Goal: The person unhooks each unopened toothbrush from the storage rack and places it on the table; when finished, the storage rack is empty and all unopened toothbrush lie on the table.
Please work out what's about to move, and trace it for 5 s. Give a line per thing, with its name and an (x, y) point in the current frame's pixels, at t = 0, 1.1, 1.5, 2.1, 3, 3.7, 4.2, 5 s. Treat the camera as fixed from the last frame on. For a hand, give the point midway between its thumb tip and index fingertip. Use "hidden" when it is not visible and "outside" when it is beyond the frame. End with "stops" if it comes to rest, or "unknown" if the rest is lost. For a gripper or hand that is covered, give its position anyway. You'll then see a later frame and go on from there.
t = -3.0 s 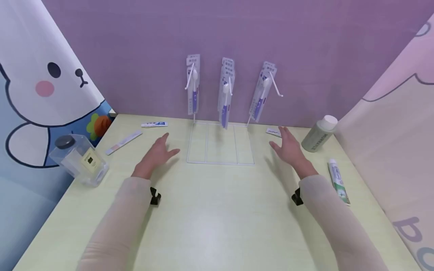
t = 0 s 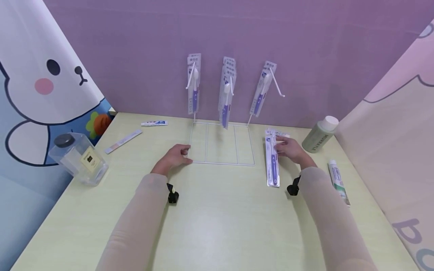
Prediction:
packaged purple toothbrush: (263, 90) (263, 90) (263, 90) (263, 90) (281, 113) (285, 163) stops
right hand: (274, 144) (271, 135) (270, 99) (266, 87) (286, 103) (286, 149) (284, 152) (248, 125)

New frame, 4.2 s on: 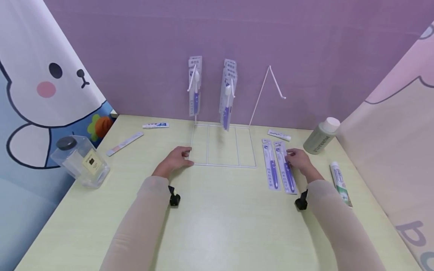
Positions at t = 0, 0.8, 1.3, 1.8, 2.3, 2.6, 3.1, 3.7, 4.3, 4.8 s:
packaged purple toothbrush: (228, 103) (228, 103) (228, 103) (227, 102) (228, 103) (235, 110) (247, 138) (255, 187) (255, 200) (255, 201)
right hand: (286, 154) (249, 126) (232, 110) (228, 102) (230, 102) (238, 107) (251, 128) (256, 171) (256, 184) (257, 187)

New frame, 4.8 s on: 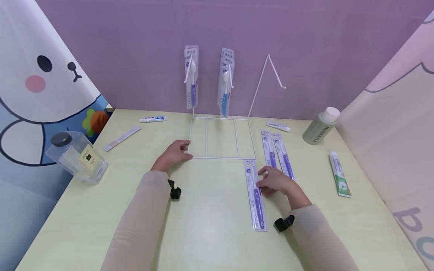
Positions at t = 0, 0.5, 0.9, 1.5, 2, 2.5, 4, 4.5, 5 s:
packaged blue toothbrush: (226, 89) (226, 89) (226, 89) (226, 89) (226, 88) (228, 91) (237, 175) (238, 190) (238, 195)
right hand: (256, 180) (249, 148) (232, 112) (229, 92) (227, 89) (230, 87) (240, 155) (239, 171) (240, 176)

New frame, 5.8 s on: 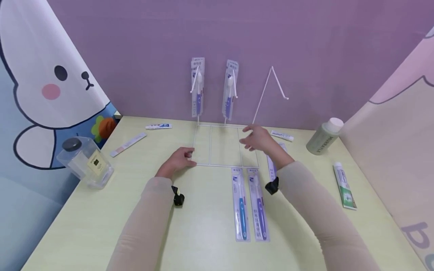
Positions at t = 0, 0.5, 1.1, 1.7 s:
right hand: (240, 136) (233, 106) (229, 96) (231, 88)

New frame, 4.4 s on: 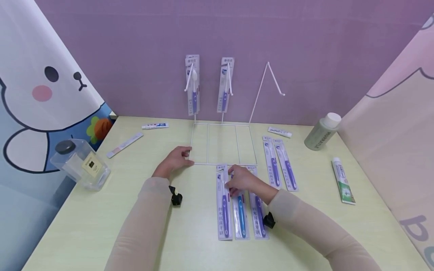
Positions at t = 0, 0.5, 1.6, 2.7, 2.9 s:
right hand: (226, 180) (229, 156) (225, 100) (226, 84) unknown

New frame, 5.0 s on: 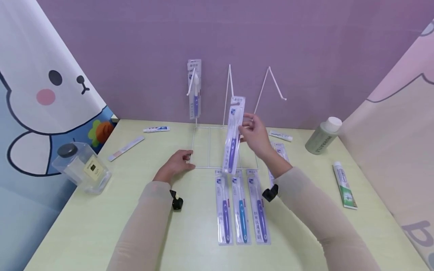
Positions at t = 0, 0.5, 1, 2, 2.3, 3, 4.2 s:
packaged purple toothbrush: (233, 135) (213, 181) (206, 204) stops
right hand: (239, 121) (218, 160) (208, 181) (228, 171) (253, 163) (253, 161) unknown

